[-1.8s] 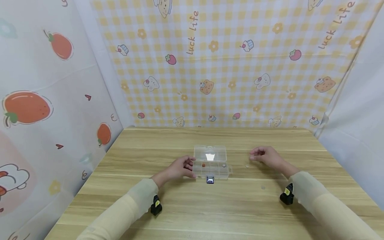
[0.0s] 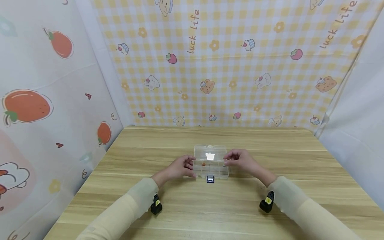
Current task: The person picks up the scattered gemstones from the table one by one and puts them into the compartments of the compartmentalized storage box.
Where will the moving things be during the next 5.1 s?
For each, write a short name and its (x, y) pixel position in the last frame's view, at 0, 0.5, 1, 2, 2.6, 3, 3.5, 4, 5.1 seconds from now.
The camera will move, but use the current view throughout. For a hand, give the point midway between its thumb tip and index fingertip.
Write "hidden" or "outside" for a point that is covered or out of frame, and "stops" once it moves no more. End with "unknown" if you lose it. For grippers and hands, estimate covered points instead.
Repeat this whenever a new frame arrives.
small pale gemstone: (224, 162) (213, 163) (208, 166) (204, 169) (203, 169) hidden hidden hidden hidden
right hand: (223, 162) (211, 164) (206, 167) (202, 170) (201, 171) (201, 170) (210, 163) (226, 161) (253, 174)

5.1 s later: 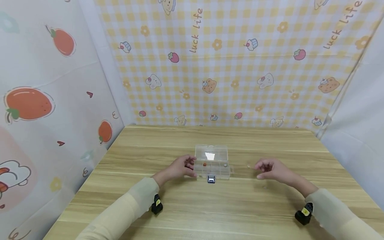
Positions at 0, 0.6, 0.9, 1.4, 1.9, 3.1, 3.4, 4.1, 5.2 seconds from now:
small lilac gemstone: (265, 187) (265, 187) (265, 187) (265, 187) (265, 187) (264, 188) (264, 188) (260, 184) (235, 169)
right hand: (255, 174) (264, 184) (264, 187) (263, 191) (263, 190) (264, 191) (264, 190) (259, 185) (234, 170)

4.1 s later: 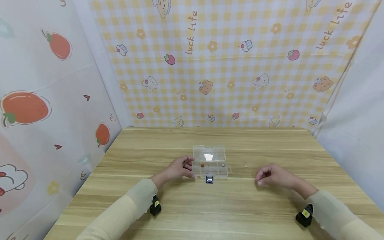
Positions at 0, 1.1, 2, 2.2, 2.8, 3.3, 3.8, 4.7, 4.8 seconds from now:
small lilac gemstone: (257, 183) (232, 168) (217, 167) (216, 167) (213, 170) (213, 170) hidden hidden hidden
right hand: (256, 184) (231, 170) (216, 168) (214, 169) (212, 170) (212, 171) (212, 172) (220, 165) (222, 164)

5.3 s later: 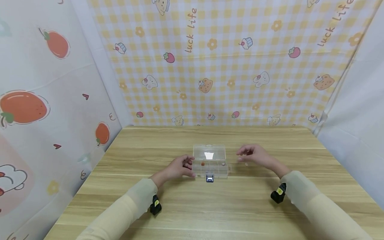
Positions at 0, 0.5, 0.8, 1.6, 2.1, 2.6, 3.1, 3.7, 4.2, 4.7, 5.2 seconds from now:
small pale yellow gemstone: (247, 164) (247, 164) (246, 164) (246, 164) (246, 165) (246, 165) (246, 165) (243, 162) (238, 162) (229, 165) (224, 168)
right hand: (237, 158) (244, 161) (245, 163) (245, 165) (245, 166) (245, 166) (245, 166) (243, 163) (237, 163) (228, 166) (223, 170)

